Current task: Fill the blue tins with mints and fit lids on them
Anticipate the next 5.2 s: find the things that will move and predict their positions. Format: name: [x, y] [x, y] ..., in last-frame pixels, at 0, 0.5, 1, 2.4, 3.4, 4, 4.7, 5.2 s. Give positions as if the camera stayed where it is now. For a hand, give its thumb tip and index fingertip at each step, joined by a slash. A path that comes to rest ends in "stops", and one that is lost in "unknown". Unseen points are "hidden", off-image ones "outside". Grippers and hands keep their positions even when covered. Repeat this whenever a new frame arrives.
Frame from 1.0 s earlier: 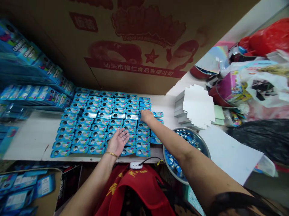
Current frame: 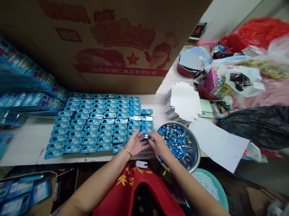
handful of blue and silver lids: [147, 137] [124, 134] [115, 137] [115, 136] [112, 139] [112, 143] [110, 147] [111, 156]
left hand: [138, 131]/[145, 132] [125, 127]/[126, 127] [116, 128]/[120, 128] [115, 130]/[117, 128] [112, 131]/[115, 129] [117, 134]/[119, 137] [112, 139]/[118, 137] [117, 145]/[121, 144]
right hand: [150, 140]/[146, 135] [125, 134]/[121, 132] [128, 123]/[128, 120] [131, 123]/[131, 123] [132, 128]/[132, 125] [115, 135]/[115, 133] [129, 135]/[131, 129] [127, 144]/[127, 144]

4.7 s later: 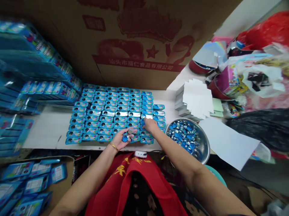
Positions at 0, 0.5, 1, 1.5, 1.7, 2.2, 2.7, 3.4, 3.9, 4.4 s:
handful of blue and silver lids: [127, 136] [129, 145] [136, 148] [121, 142] [122, 142] [125, 140] [112, 144] [119, 141] [124, 140] [125, 134]
left hand: [129, 129]/[133, 127] [134, 135]/[137, 134] [140, 138]/[141, 138] [124, 134]/[129, 134] [128, 135]/[129, 135] [131, 133]/[133, 132] [116, 137]/[118, 135] [121, 131]/[122, 127] [126, 136]/[129, 133] [128, 134]/[129, 130]
right hand: [143, 127]/[144, 121] [143, 135]/[143, 134] [147, 139]/[146, 139] [143, 133]/[145, 126] [137, 131]/[138, 129] [136, 129]/[134, 125] [131, 118]/[131, 116] [126, 121]/[126, 117] [147, 132]/[147, 131] [144, 138]/[146, 133]

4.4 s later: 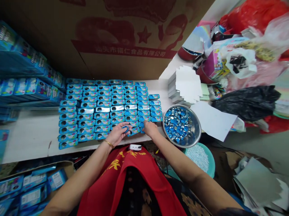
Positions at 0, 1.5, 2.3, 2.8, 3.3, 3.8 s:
handful of blue and silver lids: [125, 129] [120, 136] hidden hidden hidden hidden
left hand: [129, 128]/[129, 124] [126, 138]/[125, 129] [110, 124]/[116, 123] [105, 126]/[109, 124] [120, 127]/[121, 126] [137, 125]/[137, 125]
right hand: [143, 130]/[145, 124] [121, 133]/[120, 133] [120, 129]/[118, 128] [128, 119]/[129, 115] unknown

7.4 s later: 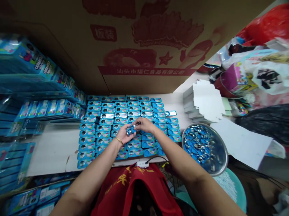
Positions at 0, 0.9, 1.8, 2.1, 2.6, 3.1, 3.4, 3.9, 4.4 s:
handful of blue and silver lids: [131, 130] [129, 131] [127, 128] [126, 124] [126, 124] [124, 123] [125, 122] [124, 121] [121, 123]
left hand: [132, 124]/[134, 123] [131, 123]/[132, 124] [128, 120]/[131, 121] [126, 118]/[129, 117] [126, 118]/[129, 117] [123, 116]/[126, 115] [125, 115]/[126, 114] [124, 116]/[126, 114] [120, 117]/[122, 115]
right hand: [134, 128]/[133, 125] [137, 115]/[137, 113] [143, 109]/[143, 104] [132, 117]/[130, 115] [143, 103]/[144, 101] [136, 107]/[135, 103] [128, 119]/[124, 117] [140, 98]/[140, 98] [140, 99]/[140, 94]

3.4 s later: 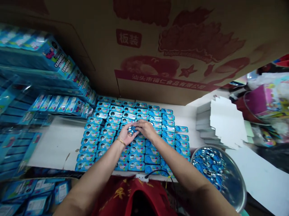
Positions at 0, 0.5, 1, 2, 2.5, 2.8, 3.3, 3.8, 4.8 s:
handful of blue and silver lids: [132, 130] [131, 130] [127, 131] [120, 133] [116, 135] [117, 136] [116, 134] [116, 133] [125, 132]
left hand: [133, 124]/[134, 122] [131, 124]/[134, 122] [127, 124]/[130, 123] [119, 127]/[122, 125] [116, 129]/[119, 127] [117, 130]/[120, 127] [117, 128]/[119, 126] [116, 127]/[119, 125] [124, 126]/[125, 124]
right hand: [136, 128]/[132, 125] [151, 107]/[151, 107] [150, 107]/[151, 102] [140, 103]/[139, 101] [139, 104]/[137, 102] [139, 102]/[138, 102] [137, 106]/[136, 104] unknown

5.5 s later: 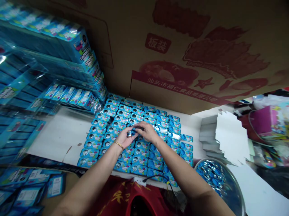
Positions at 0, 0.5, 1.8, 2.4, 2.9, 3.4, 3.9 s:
handful of blue and silver lids: [131, 133] [134, 132] [129, 134] [128, 140] [131, 143] [128, 142] [128, 146]
left hand: [133, 128]/[133, 126] [136, 128]/[136, 127] [132, 126]/[132, 128] [130, 130]/[132, 129] [134, 135]/[136, 136] [130, 133]/[132, 133] [132, 137]/[135, 138]
right hand: [136, 130]/[133, 127] [139, 127]/[135, 126] [140, 122]/[139, 122] [145, 121]/[145, 116] [146, 126]/[146, 126] [143, 124]/[145, 119] [144, 130]/[144, 129]

